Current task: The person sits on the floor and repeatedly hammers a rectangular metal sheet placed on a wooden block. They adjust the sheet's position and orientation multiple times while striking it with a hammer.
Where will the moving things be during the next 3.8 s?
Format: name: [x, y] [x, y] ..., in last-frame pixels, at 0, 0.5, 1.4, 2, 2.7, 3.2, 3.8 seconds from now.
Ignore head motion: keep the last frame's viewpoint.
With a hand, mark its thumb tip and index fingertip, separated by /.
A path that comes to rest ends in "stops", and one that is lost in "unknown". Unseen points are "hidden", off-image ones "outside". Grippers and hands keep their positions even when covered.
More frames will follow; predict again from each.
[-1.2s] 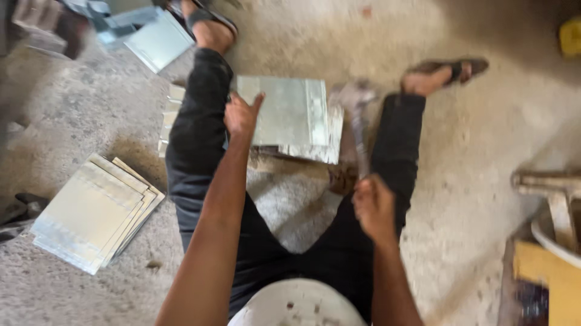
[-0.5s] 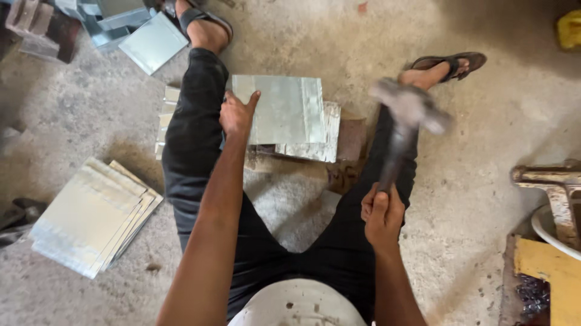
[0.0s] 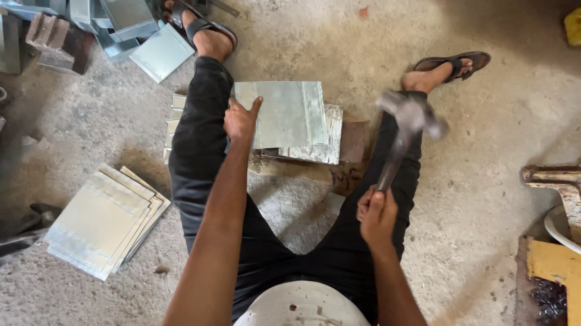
metal hammer: [400, 145] [427, 133] [358, 105] [327, 121] [360, 134] [328, 148] [382, 123]
rectangular galvanized metal sheet: [281, 114] [283, 129] [284, 131] [286, 132] [284, 134] [281, 128] [279, 132]
left hand: [262, 96]/[233, 101] [267, 114]/[238, 119] [266, 120]/[237, 124] [266, 118]/[237, 123] [266, 119]/[239, 123] [263, 116]/[234, 118] [260, 116]/[232, 121]
right hand: [377, 192]/[366, 197] [396, 188]/[380, 189] [355, 155]/[352, 163] [335, 146]/[338, 153] [349, 174]/[346, 175] [338, 179]/[339, 184] [375, 172]/[364, 182]

